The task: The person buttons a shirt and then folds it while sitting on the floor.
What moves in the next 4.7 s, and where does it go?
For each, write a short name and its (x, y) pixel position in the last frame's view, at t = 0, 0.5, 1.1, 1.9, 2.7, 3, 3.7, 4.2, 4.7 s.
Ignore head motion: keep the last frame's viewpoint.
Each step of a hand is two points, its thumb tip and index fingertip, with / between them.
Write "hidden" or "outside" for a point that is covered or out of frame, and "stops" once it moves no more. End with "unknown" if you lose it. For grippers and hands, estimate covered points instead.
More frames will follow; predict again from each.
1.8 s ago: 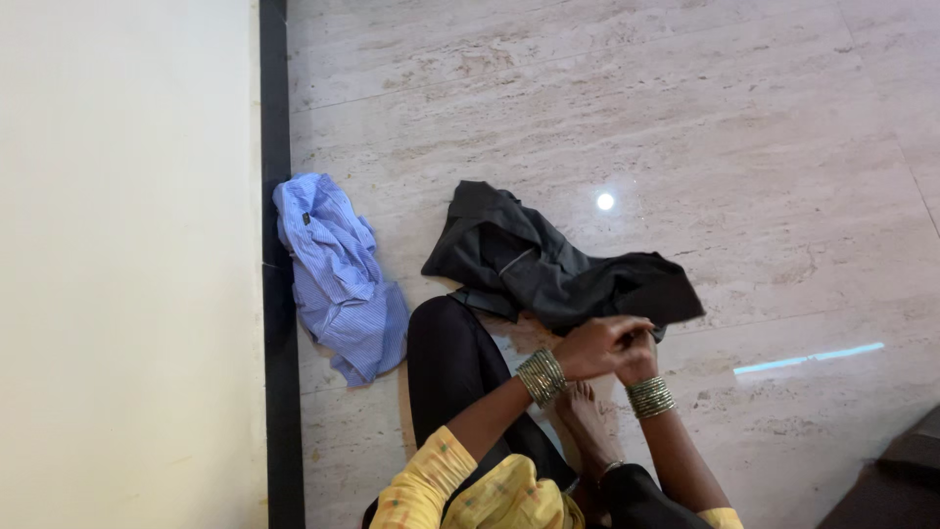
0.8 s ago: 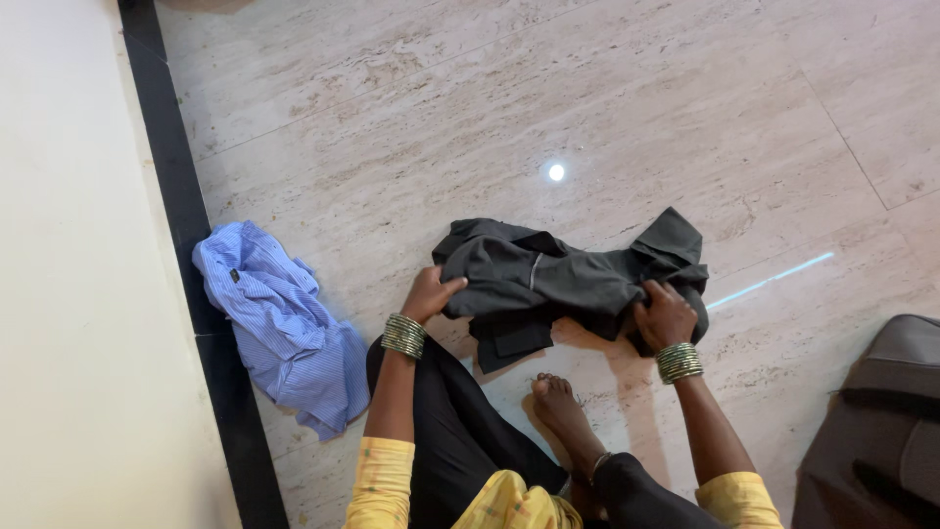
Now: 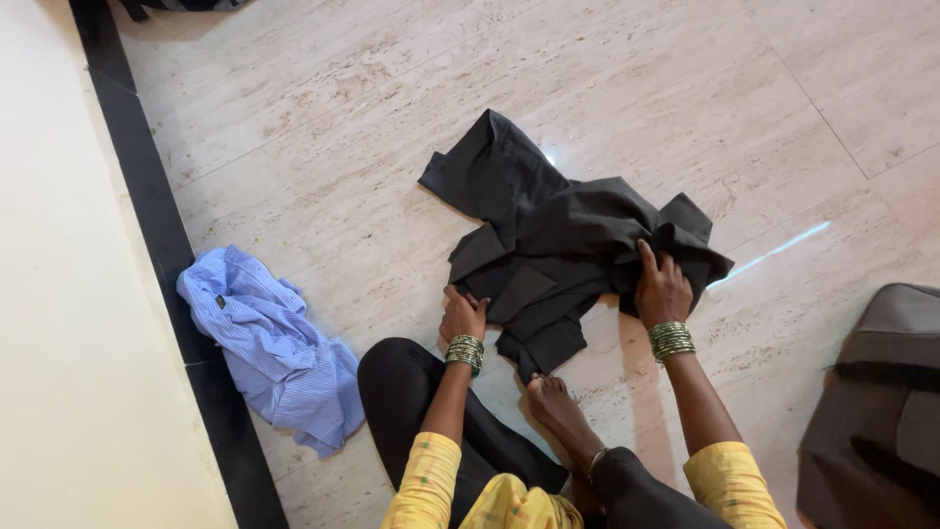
dark grey button-up shirt: (566, 242) (550, 259) (536, 262) (579, 275) (557, 271) (555, 274) (604, 264) (615, 262) (628, 252)
left hand: (487, 298)/(451, 287) (437, 279)/(416, 254) (441, 274)/(437, 269) (451, 283)/(441, 266) (410, 281)/(394, 279) (412, 274)/(402, 278) (414, 263)/(409, 269) (486, 325)/(485, 301) (449, 265)/(455, 257)
right hand: (644, 274)/(644, 240) (651, 303)/(645, 287) (588, 279)/(591, 240) (672, 243)/(664, 231) (809, 229)/(814, 221) (643, 247)/(653, 243) (784, 278)/(810, 270) (668, 248)/(674, 244) (574, 324)/(588, 303)

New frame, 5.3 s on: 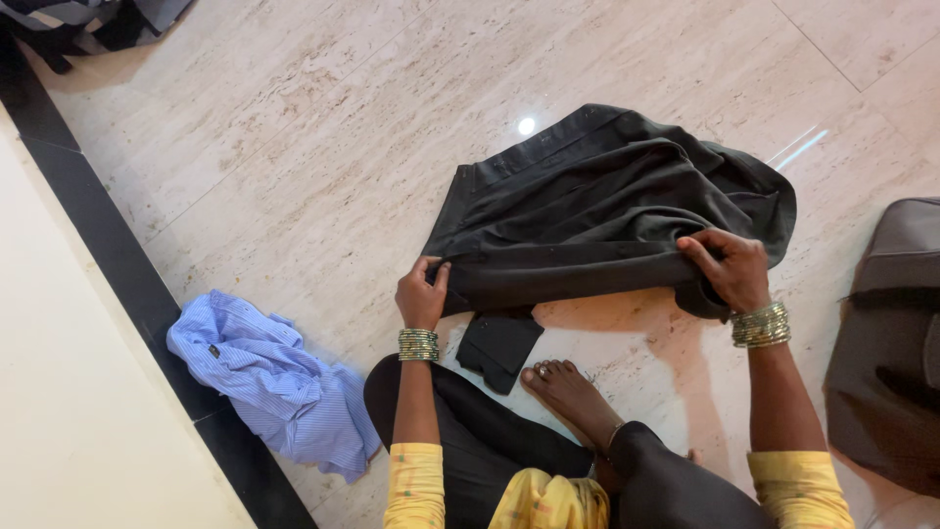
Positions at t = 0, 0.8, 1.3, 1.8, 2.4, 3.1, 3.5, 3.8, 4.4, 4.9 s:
dark grey button-up shirt: (602, 220) (601, 221) (619, 212) (620, 220) (614, 225) (596, 239) stops
left hand: (445, 262)/(439, 261) (467, 268)/(458, 266) (478, 277)/(476, 264) (503, 281)/(486, 276) (499, 274)/(492, 273) (497, 273)/(492, 275) (496, 275)/(492, 275) (493, 274)/(498, 274) (481, 263)/(470, 288) (488, 272)/(492, 273)
right hand: (677, 246)/(687, 240) (725, 243)/(723, 244) (528, 180)/(526, 173) (512, 183)/(509, 173) (531, 223)/(532, 215) (501, 262)/(502, 249) (496, 280)/(493, 258) (497, 279)/(492, 257) (502, 278)/(493, 265) (503, 287)/(497, 283)

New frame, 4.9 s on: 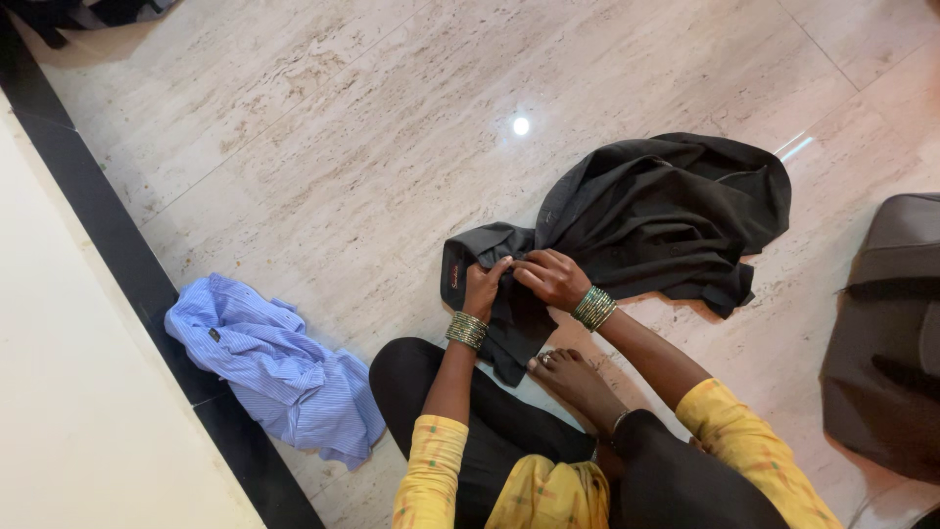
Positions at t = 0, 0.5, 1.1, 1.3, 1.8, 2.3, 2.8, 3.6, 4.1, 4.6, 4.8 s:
dark grey button-up shirt: (620, 228) (620, 226) (625, 229) (637, 228) (603, 209) (593, 230) (572, 235) (556, 248) (553, 246) (553, 229) (552, 218)
left hand: (507, 259)/(511, 261) (507, 260)/(507, 258) (511, 263)/(506, 257) (497, 256)/(495, 252) (477, 249)/(481, 245) (450, 247)/(452, 240) (414, 256)/(409, 260) (412, 262)/(401, 264) (408, 264)/(397, 268) (451, 264)/(446, 267) (525, 281)/(525, 276)
right hand: (525, 274)/(520, 268) (525, 270)/(526, 270) (543, 249)/(537, 236) (567, 224)/(565, 215) (587, 235)/(578, 228) (638, 197)/(642, 197) (606, 192)/(606, 187) (619, 244)/(620, 233) (708, 233)/(709, 226) (537, 267)/(539, 256) (530, 259)/(534, 242)

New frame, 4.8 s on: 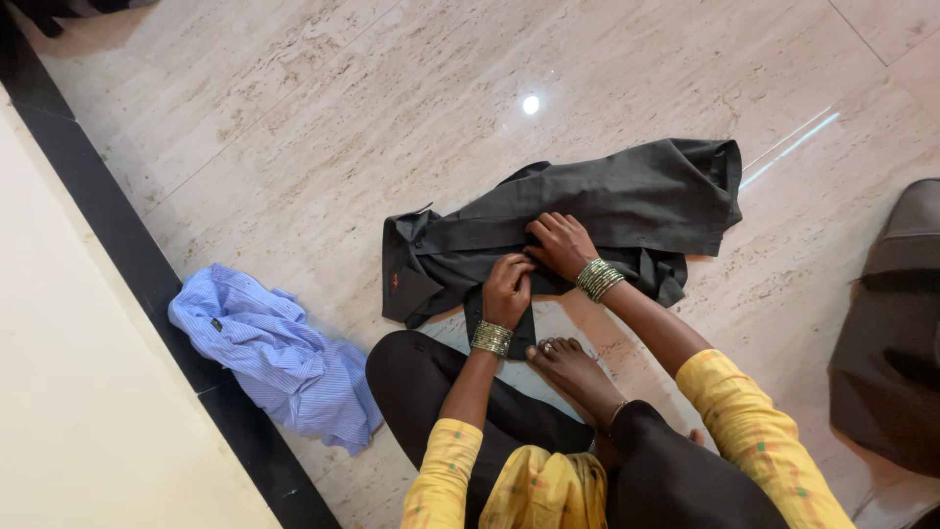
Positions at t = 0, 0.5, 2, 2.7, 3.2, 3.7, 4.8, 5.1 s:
left hand: (523, 270)/(523, 265) (520, 250)/(520, 250) (526, 253)/(528, 262) (522, 248)/(522, 268) (527, 250)/(530, 258) (542, 263)/(541, 260) (579, 247)/(570, 254) (577, 252)/(579, 256)
right hand: (528, 248)/(533, 230) (530, 242)/(536, 235) (533, 250)/(538, 238) (534, 260)/(533, 238) (569, 257)/(571, 236) (581, 234)/(584, 225) (588, 239)/(590, 234) (589, 245)/(590, 238)

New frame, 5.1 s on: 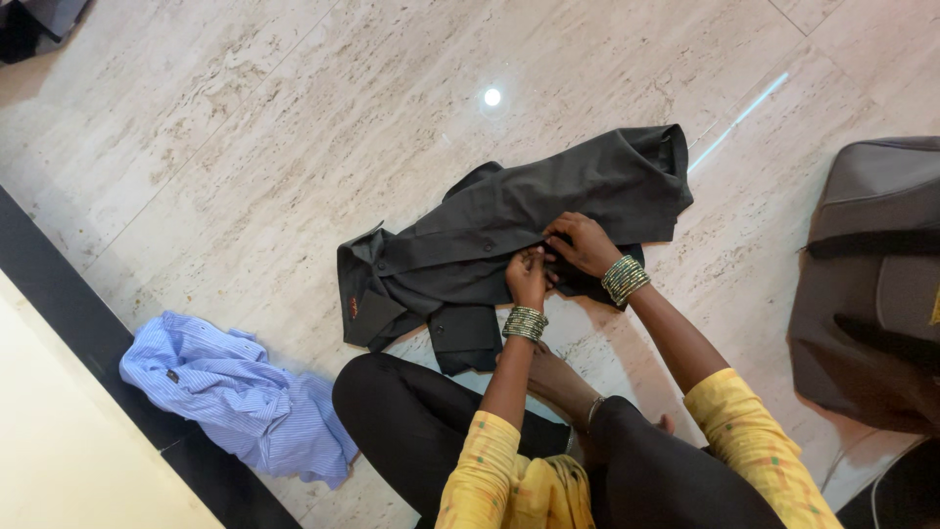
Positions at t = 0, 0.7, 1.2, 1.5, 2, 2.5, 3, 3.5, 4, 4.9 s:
dark grey button-up shirt: (511, 220) (513, 224) (513, 224) (513, 225) (510, 225) (478, 223) stops
left hand: (541, 248)/(544, 252) (540, 255)/(542, 254) (537, 248)/(536, 257) (535, 250)/(533, 255) (521, 242)/(514, 241) (500, 239)/(475, 240) (537, 269)/(517, 229) (538, 267)/(523, 228) (553, 235)/(547, 241) (560, 226)/(553, 232)
right hand: (550, 241)/(550, 234) (550, 250)/(552, 241) (547, 252)/(549, 243) (545, 251)/(547, 243) (558, 246)/(556, 233) (557, 251)/(565, 232) (540, 268)/(559, 236) (601, 219)/(596, 187) (565, 209)/(563, 199) (566, 223)/(566, 217)

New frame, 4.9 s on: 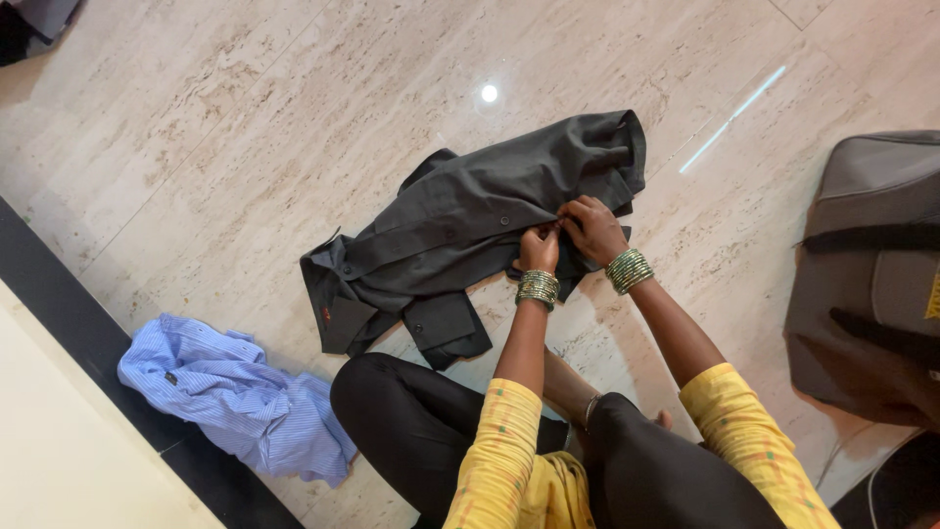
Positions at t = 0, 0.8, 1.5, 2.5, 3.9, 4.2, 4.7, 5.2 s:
dark grey button-up shirt: (476, 220) (475, 220) (475, 220) (476, 221) (541, 190) stops
left hand: (557, 224)/(550, 230) (551, 231)/(551, 227) (548, 229)/(546, 251) (543, 234)/(545, 249) (483, 308)/(451, 293) (452, 317)/(447, 285) (405, 266)/(410, 250) (491, 298)/(476, 270)
right hand: (563, 221)/(563, 215) (559, 230)/(557, 218) (556, 230)/(563, 224) (550, 234)/(550, 225) (580, 240)/(579, 225) (568, 236)/(571, 224) (570, 197)/(574, 188) (528, 272)/(540, 242)

